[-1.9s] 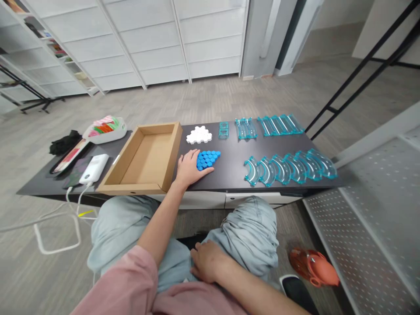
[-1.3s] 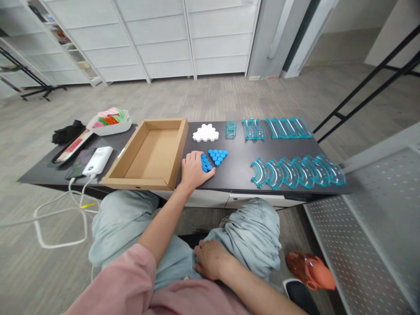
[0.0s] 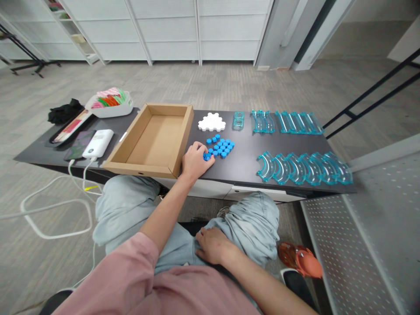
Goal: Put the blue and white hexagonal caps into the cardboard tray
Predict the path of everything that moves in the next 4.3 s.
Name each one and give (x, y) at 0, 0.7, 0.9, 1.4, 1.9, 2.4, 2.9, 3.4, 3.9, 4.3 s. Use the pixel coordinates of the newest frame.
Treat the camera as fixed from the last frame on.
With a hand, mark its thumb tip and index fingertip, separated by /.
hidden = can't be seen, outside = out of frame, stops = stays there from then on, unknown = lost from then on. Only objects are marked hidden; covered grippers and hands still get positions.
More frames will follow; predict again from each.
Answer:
handful of blue hexagonal caps: (207, 156) (209, 147) (172, 130) (146, 152) (143, 155) stops
left hand: (210, 156)/(207, 156) (215, 146)/(211, 144) (181, 130)/(176, 128) (146, 130)/(144, 132) (195, 143)/(195, 134) (231, 153)/(225, 141) (225, 153)/(220, 145) (220, 151)/(219, 145) (219, 150)/(217, 147) (223, 152)/(217, 148)

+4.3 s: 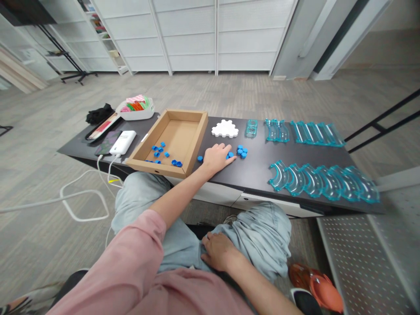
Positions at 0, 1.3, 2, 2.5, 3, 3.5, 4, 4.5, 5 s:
handful of blue hexagonal caps: (230, 155) (226, 130) (171, 130) (170, 131) (171, 140) (172, 149) stops
pair of blue hexagonal caps: hidden hidden (204, 159) (204, 159) (204, 159) (211, 165) (209, 165) (186, 140) hidden
left hand: (234, 157)/(229, 153) (235, 128)/(228, 130) (179, 115)/(175, 125) (170, 116)/(171, 125) (190, 136)/(190, 131) (202, 161)/(205, 164) (211, 169)/(212, 167) (185, 139)/(185, 133) (248, 164)/(249, 148)

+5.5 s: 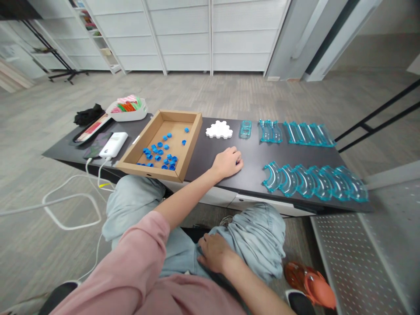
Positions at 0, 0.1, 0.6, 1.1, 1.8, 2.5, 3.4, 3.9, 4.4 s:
small bunch of blue hexagonal caps: (237, 161) (234, 161) (173, 134) hidden hidden hidden hidden hidden hidden
handful of white hexagonal caps: (224, 132) (224, 132) (224, 132) (224, 132) (223, 133) (223, 141) (226, 142) (218, 129) (167, 153)
left hand: (240, 161)/(237, 164) (237, 158)/(234, 161) (178, 125)/(179, 133) (224, 266)/(219, 248) (220, 259)/(215, 244) (221, 257)/(210, 239) (222, 253)/(212, 236) (225, 249)/(218, 239) unknown
right hand: (199, 260)/(200, 246) (200, 260)/(201, 245) (202, 259)/(204, 248) (226, 219)/(219, 217) (215, 138)/(222, 128) (214, 142)/(217, 136) (217, 140)/(217, 140) (199, 126)/(202, 127) (156, 129)/(160, 129)

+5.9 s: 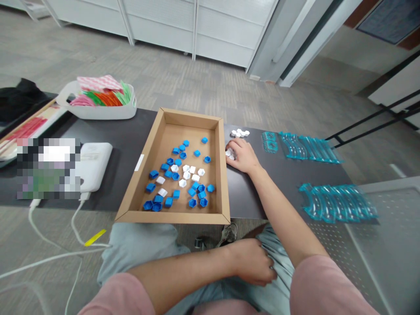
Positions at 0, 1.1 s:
handful of white hexagonal caps: (230, 154) (222, 143)
right hand: (224, 156)/(226, 151) (216, 150)/(216, 142)

